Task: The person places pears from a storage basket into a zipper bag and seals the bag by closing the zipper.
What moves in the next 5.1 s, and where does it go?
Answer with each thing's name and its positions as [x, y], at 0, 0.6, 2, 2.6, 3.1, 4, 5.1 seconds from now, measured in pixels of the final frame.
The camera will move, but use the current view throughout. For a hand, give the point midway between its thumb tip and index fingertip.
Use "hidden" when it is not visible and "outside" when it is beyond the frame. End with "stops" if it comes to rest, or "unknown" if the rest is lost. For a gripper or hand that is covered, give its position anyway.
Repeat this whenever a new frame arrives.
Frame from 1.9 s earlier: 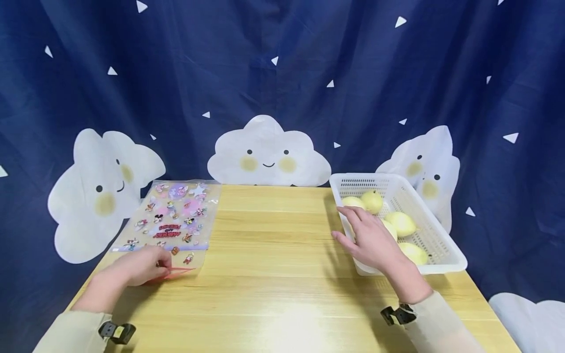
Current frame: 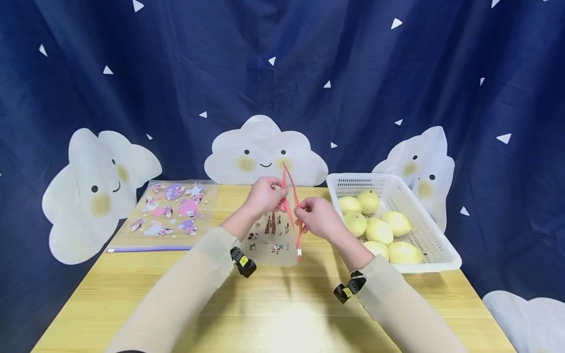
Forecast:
clear cartoon-print bag with red zipper: [274, 231] [274, 216] [273, 224] [270, 223] [270, 223] [270, 224] [273, 219]
yellow pear: [355, 224] [355, 224] [355, 224] [355, 224] [355, 225] [353, 210] [314, 180]
left hand: [287, 190] [258, 188] [271, 186] [272, 184] [274, 184] [274, 183] [278, 175]
right hand: [295, 213] [320, 203] [328, 195] [354, 210] [353, 220] [352, 204] [319, 176]

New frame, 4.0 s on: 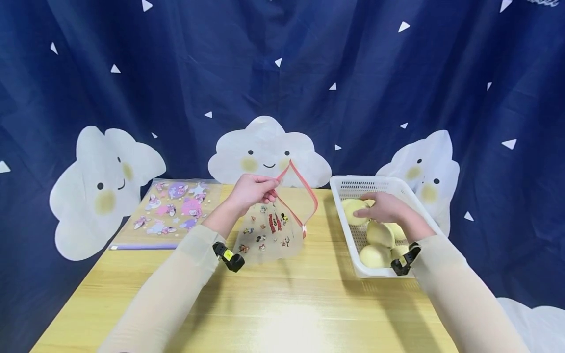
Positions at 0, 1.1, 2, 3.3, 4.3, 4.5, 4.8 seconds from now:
clear cartoon-print bag with red zipper: [274, 225] [277, 219] [282, 218] [269, 215] stops
yellow pear: [357, 212] [319, 181] [306, 202] [263, 223] stops
left hand: [278, 184] [282, 176] [288, 176] [275, 168] stops
right hand: [356, 206] [323, 177] [309, 188] [365, 200] [374, 235] [375, 236] [377, 230]

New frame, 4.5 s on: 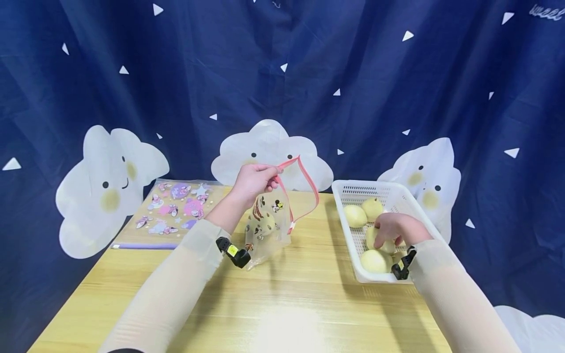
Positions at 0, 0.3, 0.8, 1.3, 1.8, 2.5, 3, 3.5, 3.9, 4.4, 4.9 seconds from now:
clear cartoon-print bag with red zipper: [271, 216] [272, 216] [273, 216] [273, 217] [271, 217] [276, 215] [278, 216] [287, 212] [283, 214] stops
yellow pear: [265, 225] [266, 225] [266, 225] [267, 225] [264, 226] [268, 226] [271, 226] stops
yellow pear: [380, 238] [381, 233] [377, 207] [359, 188] [333, 179] [315, 185] [314, 193] [295, 234] [283, 241] stops
right hand: [377, 240] [379, 234] [378, 203] [361, 182] [335, 174] [312, 182] [309, 190] [322, 187] [345, 178] [358, 186] [368, 190]

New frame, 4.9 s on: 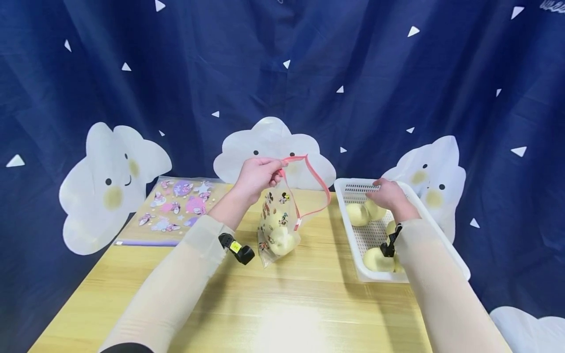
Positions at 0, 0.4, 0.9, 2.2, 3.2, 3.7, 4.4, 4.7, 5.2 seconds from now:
yellow pear: [374, 209] [374, 209] [378, 213] [385, 179] [349, 173] [326, 186] [315, 197] [292, 218] [296, 224]
right hand: [371, 188] [374, 203] [375, 209] [387, 172] [342, 166] [319, 180] [310, 193] [314, 189] [346, 175]

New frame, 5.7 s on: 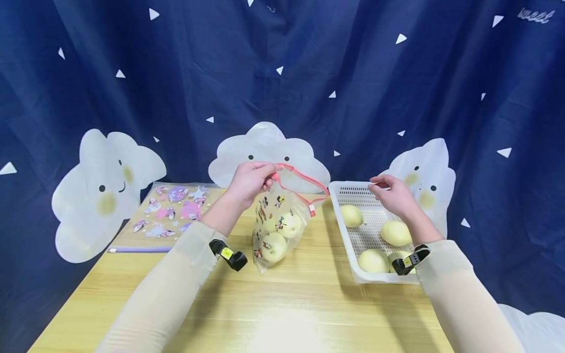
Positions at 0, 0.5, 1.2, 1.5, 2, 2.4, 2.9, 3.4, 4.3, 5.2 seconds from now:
yellow pear: [395, 232] [395, 232] [394, 235] [389, 233] [388, 233] [386, 221] [379, 201] [362, 181] [327, 178] [293, 199]
right hand: [369, 183] [387, 201] [389, 224] [387, 229] [387, 228] [387, 216] [382, 192] [367, 171] [332, 172] [306, 186]

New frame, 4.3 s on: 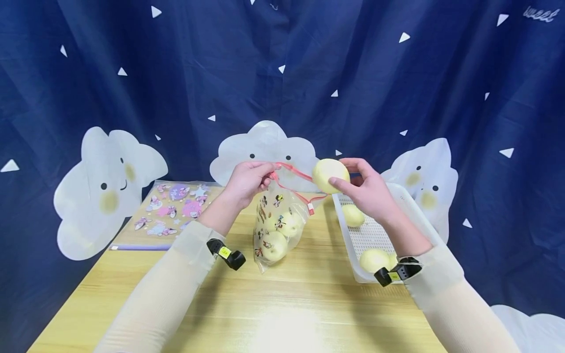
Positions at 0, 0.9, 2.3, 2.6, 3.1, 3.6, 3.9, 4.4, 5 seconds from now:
clear cartoon-print bag with red zipper: [281, 217] [279, 216] [281, 217] [290, 219] [287, 227] [288, 235] stops
yellow pear: [275, 246] [273, 247] [275, 247] [289, 252] [299, 261] [303, 269] stops
yellow pear: [290, 225] [287, 225] [289, 226] [300, 227] [299, 232] [301, 239] stops
yellow pear: [331, 176] [295, 197] [269, 217] [278, 223] [283, 237] [284, 247] stops
left hand: [277, 167] [275, 167] [266, 167] [265, 171] [280, 191] [267, 190] [261, 190] [271, 194] [265, 191]
right hand: [334, 171] [307, 186] [315, 198] [322, 191] [325, 191] [323, 198] [324, 198] [323, 200] [326, 206]

